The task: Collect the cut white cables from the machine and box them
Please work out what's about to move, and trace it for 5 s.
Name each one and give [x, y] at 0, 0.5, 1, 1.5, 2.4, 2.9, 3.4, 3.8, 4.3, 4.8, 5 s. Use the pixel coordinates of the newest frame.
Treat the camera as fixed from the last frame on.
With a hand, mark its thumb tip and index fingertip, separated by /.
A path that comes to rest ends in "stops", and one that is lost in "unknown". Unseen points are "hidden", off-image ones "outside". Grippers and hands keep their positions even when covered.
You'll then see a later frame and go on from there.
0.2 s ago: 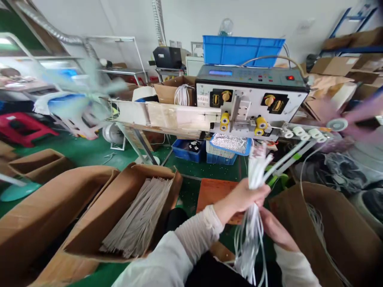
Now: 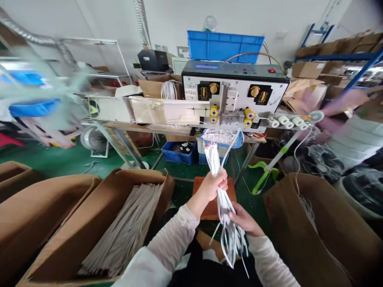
bundle of cut white cables: [224, 203] [207, 216] [193, 210] [193, 203] [182, 153] [140, 207] [138, 206] [183, 136] [221, 130] [237, 130] [232, 134]
single cut white cable: [226, 158] [214, 174] [233, 192] [217, 199] [224, 134] [180, 115] hidden hidden hidden hidden hidden
left hand: [231, 171]/[225, 178] [214, 189]/[212, 194] [194, 177]/[193, 186] [196, 172]/[196, 176] [176, 127]/[174, 135] [133, 181]/[136, 190] [138, 179]/[141, 187] [197, 120]/[190, 129] [229, 111]/[228, 116] [245, 118]/[245, 123] [243, 125]/[243, 131]
right hand: [232, 212]/[223, 208] [216, 172]/[213, 176] [240, 164]/[237, 169] [206, 186]/[207, 193] [213, 130]/[214, 133] [181, 119]/[180, 120] [172, 136]/[170, 133] [170, 177]/[176, 167] [196, 181]/[198, 178] [212, 188]/[214, 186] [216, 188]/[216, 189]

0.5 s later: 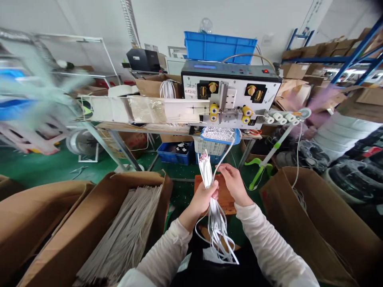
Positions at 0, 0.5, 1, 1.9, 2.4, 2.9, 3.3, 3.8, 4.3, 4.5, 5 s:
bundle of cut white cables: [214, 207] [199, 203] [200, 196] [184, 150] [148, 204] [149, 201] [188, 133] [222, 127] [236, 126] [232, 130] [230, 135]
single cut white cable: [218, 168] [237, 182] [222, 192] [224, 131] [180, 113] hidden hidden hidden hidden hidden hidden
left hand: [219, 182]/[216, 188] [199, 172]/[197, 181] [201, 167]/[200, 172] [178, 125]/[175, 134] [139, 179]/[141, 188] [147, 176]/[149, 184] [202, 116]/[196, 125] [231, 108]/[230, 112] [247, 114]/[247, 118] [246, 120]/[245, 125] [241, 119]/[240, 124]
right hand: [220, 166]/[216, 170] [242, 157]/[239, 162] [210, 180]/[211, 187] [214, 127]/[215, 130] [181, 117]/[180, 119] [174, 134]/[171, 131] [176, 173]/[180, 164] [199, 177]/[200, 174] [214, 184]/[215, 182] [217, 183]/[217, 184] [226, 177]/[227, 160]

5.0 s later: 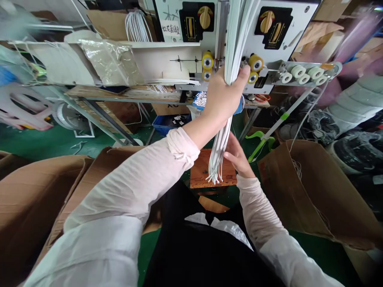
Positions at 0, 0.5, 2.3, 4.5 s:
bundle of cut white cables: [228, 96] [224, 120] [184, 125] [195, 197]
left hand: [248, 65]/[245, 75] [249, 84]/[241, 86] [193, 97]/[193, 112] [233, 179]/[228, 182]
right hand: [222, 152]/[225, 132] [210, 130]/[215, 133] [227, 151]/[225, 151] [228, 170]/[228, 171]

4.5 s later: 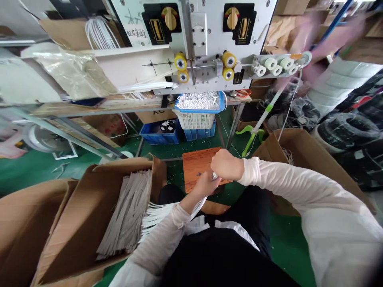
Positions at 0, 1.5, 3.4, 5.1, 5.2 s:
bundle of cut white cables: [189, 203] [190, 123] [152, 132] [193, 213] [200, 206]
left hand: [225, 178]/[220, 181] [198, 88]/[196, 94] [136, 103]/[138, 112] [195, 198]/[193, 190] unknown
right hand: [219, 169]/[219, 171] [176, 165]/[180, 160] [212, 161]/[212, 160] [220, 181]/[221, 186] [218, 181]/[219, 186]

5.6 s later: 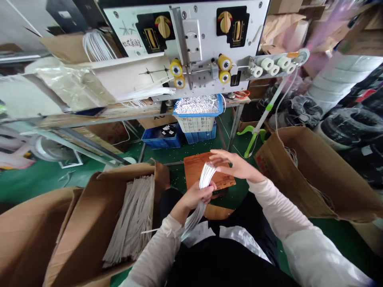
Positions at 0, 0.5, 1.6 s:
left hand: [215, 187]/[215, 189] [208, 188]/[211, 189] [203, 182]/[205, 184]
right hand: [216, 173]/[207, 153] [210, 172]/[206, 161] [200, 165]/[201, 166]

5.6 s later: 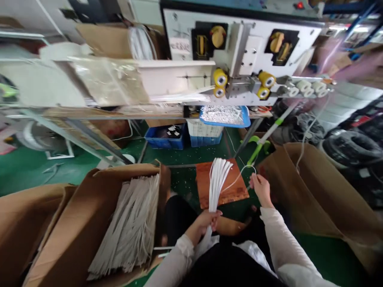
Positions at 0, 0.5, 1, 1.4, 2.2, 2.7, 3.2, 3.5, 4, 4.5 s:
bundle of cut white cables: [211, 219] [215, 231] [218, 235] [221, 231] [223, 225] [222, 226] [220, 223] [218, 224] [216, 230] [216, 237]
thin white tie wire: [243, 170] [234, 212] [207, 211] [218, 216] [216, 212] [215, 209] [226, 204] [228, 208] [228, 212] [221, 213]
left hand: [224, 214]/[221, 215] [228, 217]/[224, 219] [227, 213]/[222, 223] [221, 207]/[224, 222] [232, 224]/[227, 219] [224, 215]/[225, 215] [219, 216]/[220, 217] [222, 212]/[219, 217] [219, 209]/[218, 213] [211, 209]/[210, 213]
right hand: [248, 177]/[247, 181] [231, 213]/[232, 215] [216, 212]/[214, 211] [221, 215]/[218, 217] [219, 217]/[218, 217] [220, 215]/[219, 217] [222, 214]/[224, 214] [222, 212]/[223, 214] [223, 215]/[227, 219] [225, 210]/[226, 211]

